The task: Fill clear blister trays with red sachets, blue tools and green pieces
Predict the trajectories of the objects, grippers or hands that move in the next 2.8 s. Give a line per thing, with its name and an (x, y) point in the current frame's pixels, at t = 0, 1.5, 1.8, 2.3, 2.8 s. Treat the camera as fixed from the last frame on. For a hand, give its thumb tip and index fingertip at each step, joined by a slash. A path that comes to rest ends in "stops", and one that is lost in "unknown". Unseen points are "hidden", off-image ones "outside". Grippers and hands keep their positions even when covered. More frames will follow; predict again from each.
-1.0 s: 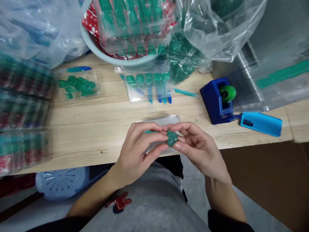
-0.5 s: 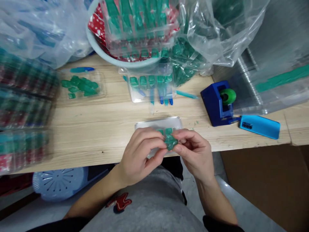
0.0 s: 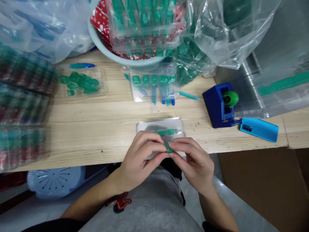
small green piece: (169, 148) (175, 131) (176, 131) (178, 131) (170, 131)
right hand: (169, 153)/(167, 148) (178, 134)/(172, 123) (171, 133)/(166, 128) (180, 136)/(177, 126) (166, 135)/(165, 127)

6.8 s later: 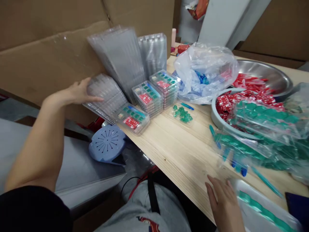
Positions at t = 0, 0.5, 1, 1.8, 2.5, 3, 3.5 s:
stack of empty clear blister trays: (98, 87) (97, 88) (78, 70) (202, 176) (202, 181) (201, 191) (201, 183)
left hand: (106, 96)/(87, 77) (106, 96)/(94, 86) (87, 79)/(72, 66) (184, 189)/(192, 180) (195, 198)/(191, 178) (194, 199)/(199, 180) (188, 198)/(197, 180)
right hand: (207, 187)/(207, 177) (210, 194)/(210, 184) (204, 188)/(204, 180) (232, 199)/(215, 181) (206, 184)/(209, 183) (205, 195)/(205, 196) (203, 196)/(204, 201)

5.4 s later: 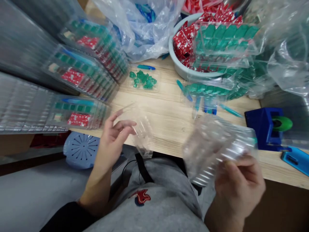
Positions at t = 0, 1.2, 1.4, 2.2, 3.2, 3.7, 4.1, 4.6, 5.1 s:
stack of empty clear blister trays: (216, 150) (193, 151) (204, 151) (198, 144) (206, 146) (197, 143) (186, 155) (176, 166) (188, 172)
clear blister tray: (137, 129) (164, 128) stops
clear blister tray: hidden hidden hidden hidden hidden hidden (139, 124) (97, 100) (135, 115)
left hand: (130, 126)/(125, 113) (173, 146)/(177, 144) (197, 172)/(202, 162) (184, 167)/(193, 157) (176, 164)/(186, 145) (178, 165)/(194, 147) (126, 122)/(123, 104) (105, 115)/(96, 101) (130, 122)/(135, 119)
right hand: (222, 158)/(224, 163) (202, 157)/(200, 161) (206, 164)/(203, 168) (191, 169)/(194, 168) (203, 166)/(206, 171) (190, 168)/(191, 171) unknown

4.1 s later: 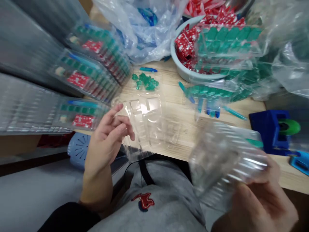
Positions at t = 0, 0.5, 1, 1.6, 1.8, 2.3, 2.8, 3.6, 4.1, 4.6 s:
stack of empty clear blister trays: (188, 157) (177, 168) (190, 176) (184, 175) (186, 176) (185, 175) (182, 169) (182, 163) (181, 175) (185, 154)
clear blister tray: (140, 126) (100, 102) (137, 117) (131, 123) (129, 123) (133, 118) (131, 127) (133, 126) (162, 115) (163, 109)
left hand: (127, 124)/(125, 107) (107, 117)/(98, 104) (132, 124)/(137, 120) (134, 134)/(137, 126) (122, 126)/(130, 118) (126, 133)/(134, 126) (120, 138)/(125, 135) (142, 137)/(144, 128) (167, 123)/(168, 114) (162, 124)/(172, 114)

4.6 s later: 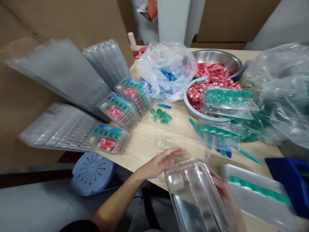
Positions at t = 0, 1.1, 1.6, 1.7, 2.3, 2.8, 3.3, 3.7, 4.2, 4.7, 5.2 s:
red patterned sachet: hidden hidden hidden hidden hidden hidden (198, 78) (203, 106) (206, 163) (202, 190) (190, 181)
red patterned sachet: hidden hidden hidden hidden hidden hidden (199, 85) (212, 113) (233, 173) (235, 204) (217, 194)
red patterned sachet: hidden hidden hidden hidden hidden hidden hidden hidden hidden (187, 94) (174, 144)
right hand: (205, 177)/(203, 179) (193, 175)/(187, 173) (193, 184)/(189, 201) (193, 189)/(185, 184) (198, 190)/(189, 183) (194, 190)/(187, 184) (194, 188)/(187, 183) (215, 168)/(208, 149) (214, 163)/(209, 154) (208, 186)/(208, 189) (198, 179)/(197, 181)

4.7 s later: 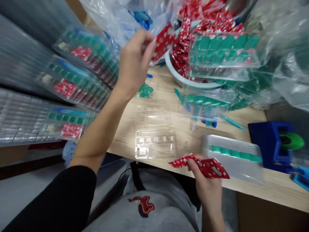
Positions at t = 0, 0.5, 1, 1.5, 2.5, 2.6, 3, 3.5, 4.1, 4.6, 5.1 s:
red patterned sachet: (182, 161) (172, 155) (165, 154) (166, 150) stops
red patterned sachet: (213, 169) (197, 162) (212, 170) (235, 134) (240, 135) stops
red patterned sachet: (163, 42) (156, 119) stops
blue and teal tool: hidden hidden hidden hidden (240, 124) (256, 128) (184, 144) (146, 105) stops
blue and teal tool: hidden hidden hidden hidden (251, 125) (276, 133) (199, 149) (195, 136) (182, 154) (152, 133) (151, 134)
left hand: (153, 42)/(161, 47) (153, 117)/(154, 116) (159, 149)/(163, 149) (162, 145)/(170, 143) (184, 118)/(187, 117) (185, 120)/(189, 116) (184, 145)/(180, 142) (138, 108)/(140, 105) (165, 151)/(171, 143) (135, 117)/(140, 110) (132, 120)/(137, 113)
right hand: (189, 158)/(189, 159) (179, 152)/(179, 154) (196, 158)/(194, 149) (236, 129)/(235, 127) (258, 135)/(256, 140) (277, 145)/(277, 151) (198, 157)/(193, 154) (196, 145)/(191, 140) (174, 157)/(173, 149) (159, 136)/(151, 130) (174, 131)/(165, 125)

